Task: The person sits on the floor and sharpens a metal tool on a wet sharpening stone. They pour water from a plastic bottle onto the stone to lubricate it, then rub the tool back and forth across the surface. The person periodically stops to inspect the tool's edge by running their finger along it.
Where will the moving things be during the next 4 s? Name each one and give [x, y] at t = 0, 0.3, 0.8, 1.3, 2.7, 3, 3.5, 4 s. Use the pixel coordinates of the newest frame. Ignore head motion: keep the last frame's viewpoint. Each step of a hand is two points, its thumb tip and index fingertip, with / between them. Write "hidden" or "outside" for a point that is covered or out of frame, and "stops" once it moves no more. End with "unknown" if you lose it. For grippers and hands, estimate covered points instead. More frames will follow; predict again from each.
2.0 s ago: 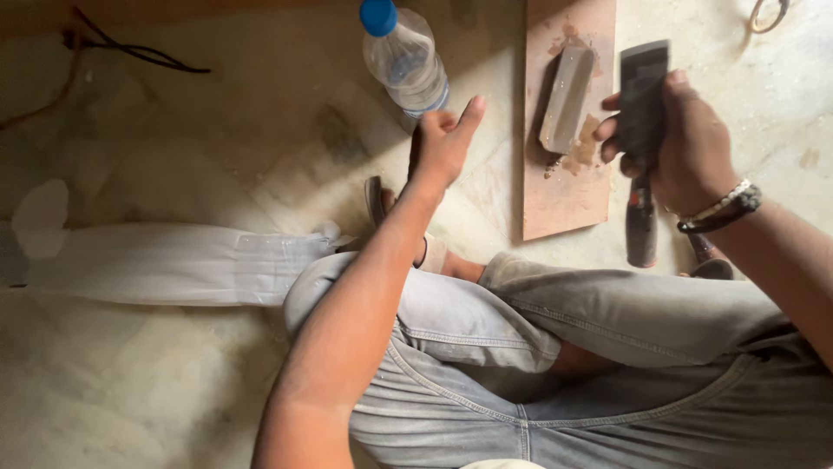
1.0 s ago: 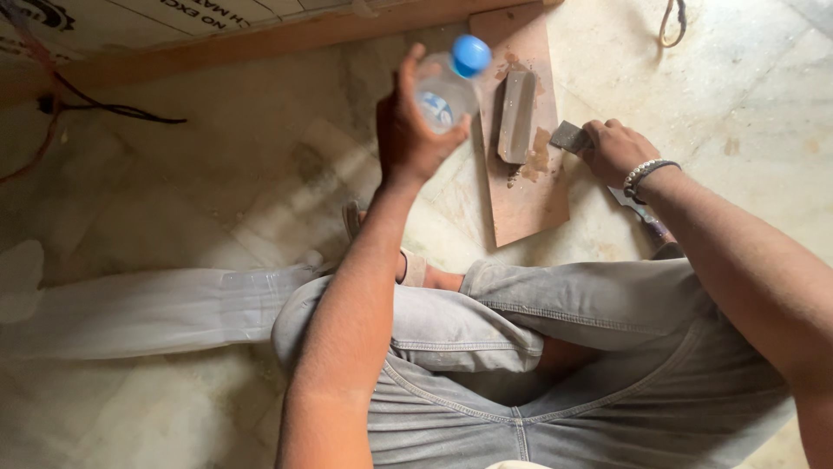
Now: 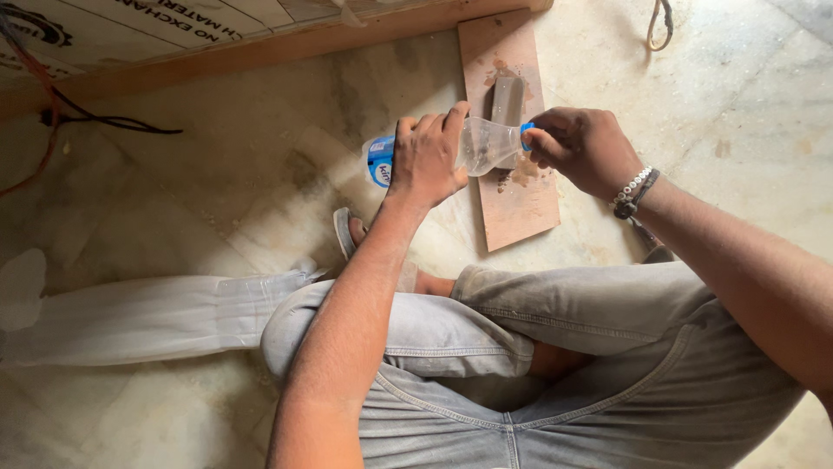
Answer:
clear plastic water bottle: [442, 151] [448, 157] [449, 174] [411, 150] [402, 157] stops
blue bottle cap: [527, 135] [530, 139] [530, 145] [647, 93] [656, 101] stops
left hand: [466, 170]/[465, 107] [469, 178]/[469, 118] [455, 202]/[461, 136] [429, 169]/[421, 104] [422, 148]/[429, 116] [424, 142]/[429, 125] [426, 140]/[431, 121] [428, 143]/[432, 114]
right hand: [526, 135]/[528, 136] [532, 137]/[531, 136] [533, 157]/[517, 139] [652, 109]/[638, 87] [589, 160]/[604, 128] stops

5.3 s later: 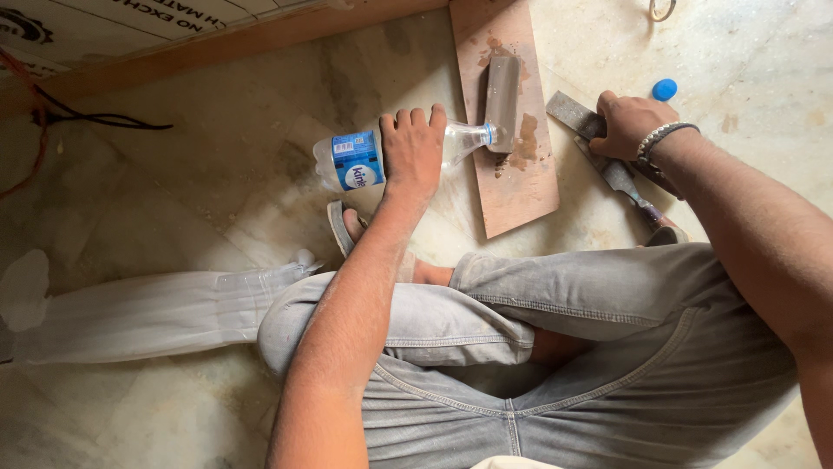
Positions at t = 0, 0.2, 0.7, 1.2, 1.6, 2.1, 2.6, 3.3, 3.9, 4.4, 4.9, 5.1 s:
clear plastic water bottle: [400, 151] [401, 151] [410, 136] [359, 84] [346, 78] [339, 104] stops
wide chisel with a brown handle: [612, 142] [613, 141] [615, 145] [615, 133] [607, 118] [608, 87] [613, 83] [608, 93] [607, 97] [610, 92] [606, 97] [604, 95]
left hand: [429, 134]/[434, 106] [429, 134]/[433, 104] [434, 149]/[426, 83] [395, 90]/[321, 59] [396, 108]/[329, 88] [399, 157]/[359, 142] [513, 147]/[460, 109] [525, 157]/[478, 106] [514, 234]/[479, 140] [496, 228]/[485, 147] [513, 228]/[494, 136] [514, 228]/[494, 135]
right hand: [595, 147]/[608, 118] [594, 147]/[609, 118] [596, 149]/[612, 120] [587, 138]/[613, 105] [585, 118]/[603, 86] [604, 90]/[605, 74] [594, 84]/[600, 90] [587, 94]/[599, 96] stops

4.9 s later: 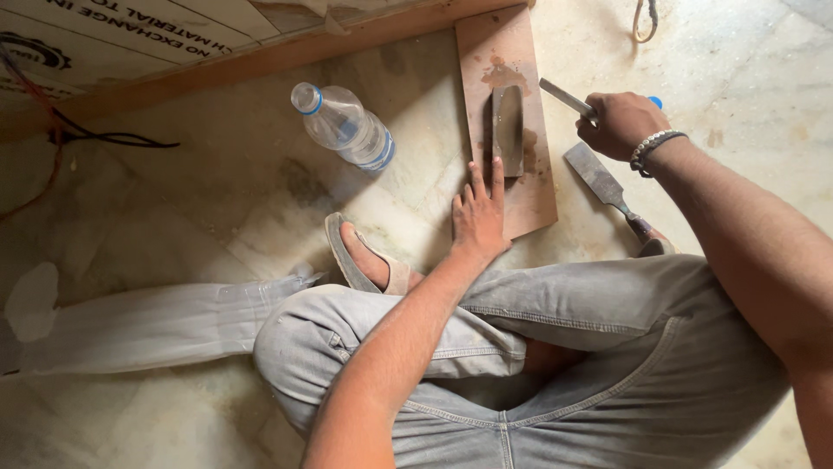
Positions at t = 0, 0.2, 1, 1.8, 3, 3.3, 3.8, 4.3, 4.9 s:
wide chisel with a brown handle: [600, 120] [598, 118] [596, 121] [596, 122] [580, 137] [579, 138] [578, 140] [580, 143] [576, 136]
left hand: [511, 245]/[492, 157] [512, 244]/[492, 155] [505, 240]/[492, 157] [495, 238]/[504, 169] [508, 233]/[508, 169] [508, 235]/[506, 165] [503, 232]/[506, 171] [508, 236]/[508, 164] [532, 178]/[493, 146]
right hand: [582, 122]/[592, 124] [581, 122]/[592, 123] [580, 123]/[590, 125] [578, 126]/[589, 128] [554, 128]/[560, 132] [554, 131]/[558, 135] [552, 134]/[559, 138] [555, 134]/[561, 138] [560, 136]/[567, 137]

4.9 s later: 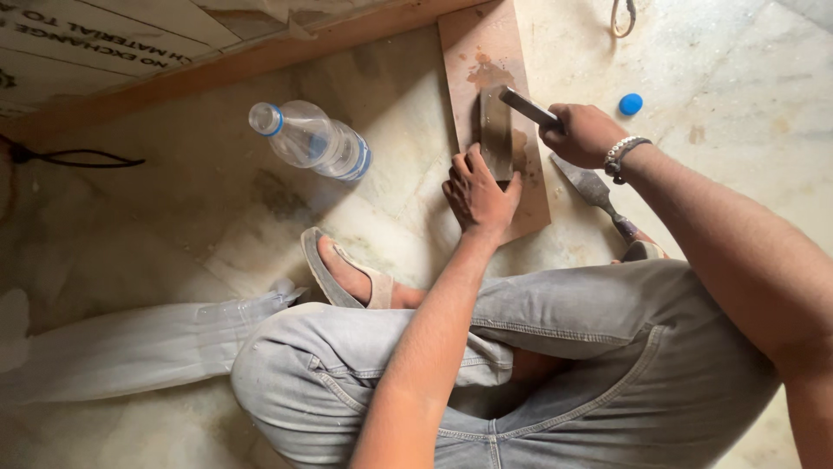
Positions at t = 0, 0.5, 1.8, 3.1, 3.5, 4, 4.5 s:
wide chisel with a brown handle: [562, 130] [580, 120] [579, 136] [574, 136] [576, 137] [583, 136] [585, 134]
rectangular sharpening stone: [496, 133] [504, 157] stops
left hand: [519, 176]/[477, 145] [524, 206]/[482, 178] [527, 238]/[498, 175] [525, 238]/[484, 170] [525, 236]/[485, 168] [522, 240]/[486, 169] [530, 234]/[492, 170]
right hand: [546, 132]/[553, 132] [541, 124]/[557, 120] [554, 94]/[538, 124] [546, 100]/[535, 129] [547, 102]/[543, 132] [553, 102]/[548, 130] [562, 92]/[548, 122]

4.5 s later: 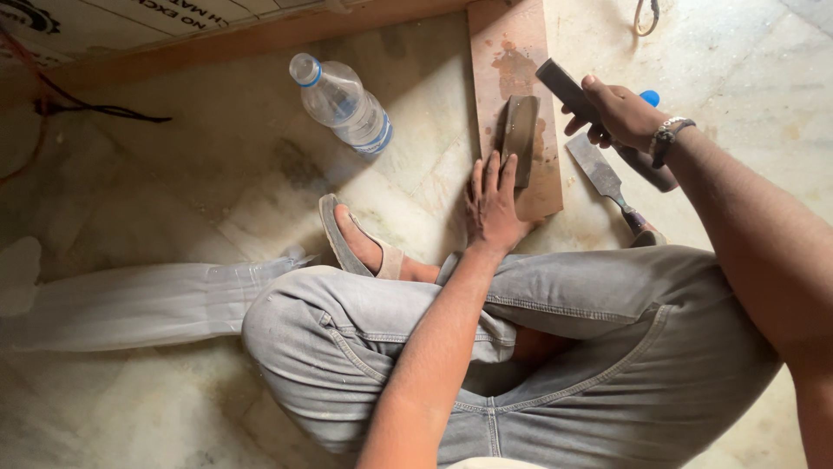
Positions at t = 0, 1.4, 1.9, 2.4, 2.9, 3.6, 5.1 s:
wide chisel with a brown handle: [605, 125] [621, 167] [625, 135] [632, 144] [631, 172] [629, 165] [637, 138]
rectangular sharpening stone: [519, 141] [524, 124] [522, 131] stops
left hand: [542, 220]/[511, 154] [537, 175]/[501, 141] [539, 176]/[500, 145] [537, 182]/[502, 147] stops
right hand: [587, 80]/[569, 111] [547, 178]/[537, 151] [548, 126]/[542, 105] [548, 149]/[543, 135] [547, 182]/[537, 163] [543, 174]/[533, 148] [561, 130]/[559, 112]

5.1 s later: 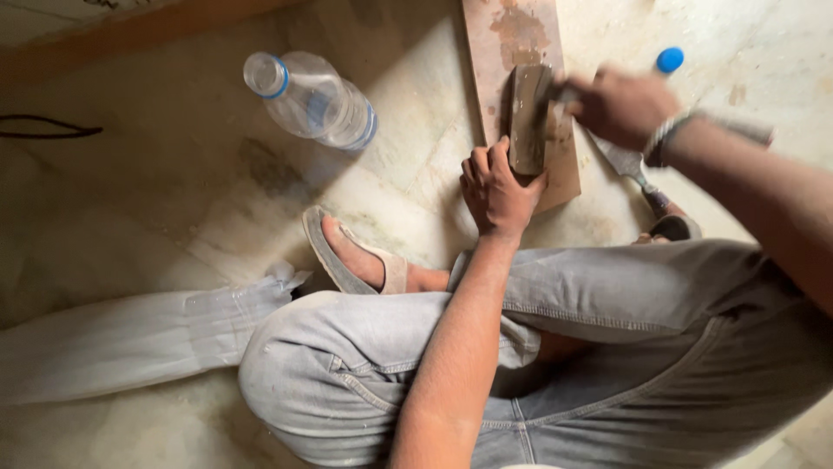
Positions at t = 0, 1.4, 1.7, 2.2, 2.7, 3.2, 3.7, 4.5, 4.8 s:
wide chisel with a brown handle: [655, 112] [659, 116] [658, 135] [652, 100] [655, 134] [655, 151] [658, 100] [652, 91] [655, 134]
right hand: [567, 109]/[562, 87] [562, 111]/[553, 86] [564, 139]/[549, 121] [559, 104]/[556, 77] [555, 146]/[546, 123] [558, 166]/[538, 142] [559, 108]/[552, 90] [559, 101]/[555, 75] [557, 133]/[548, 113]

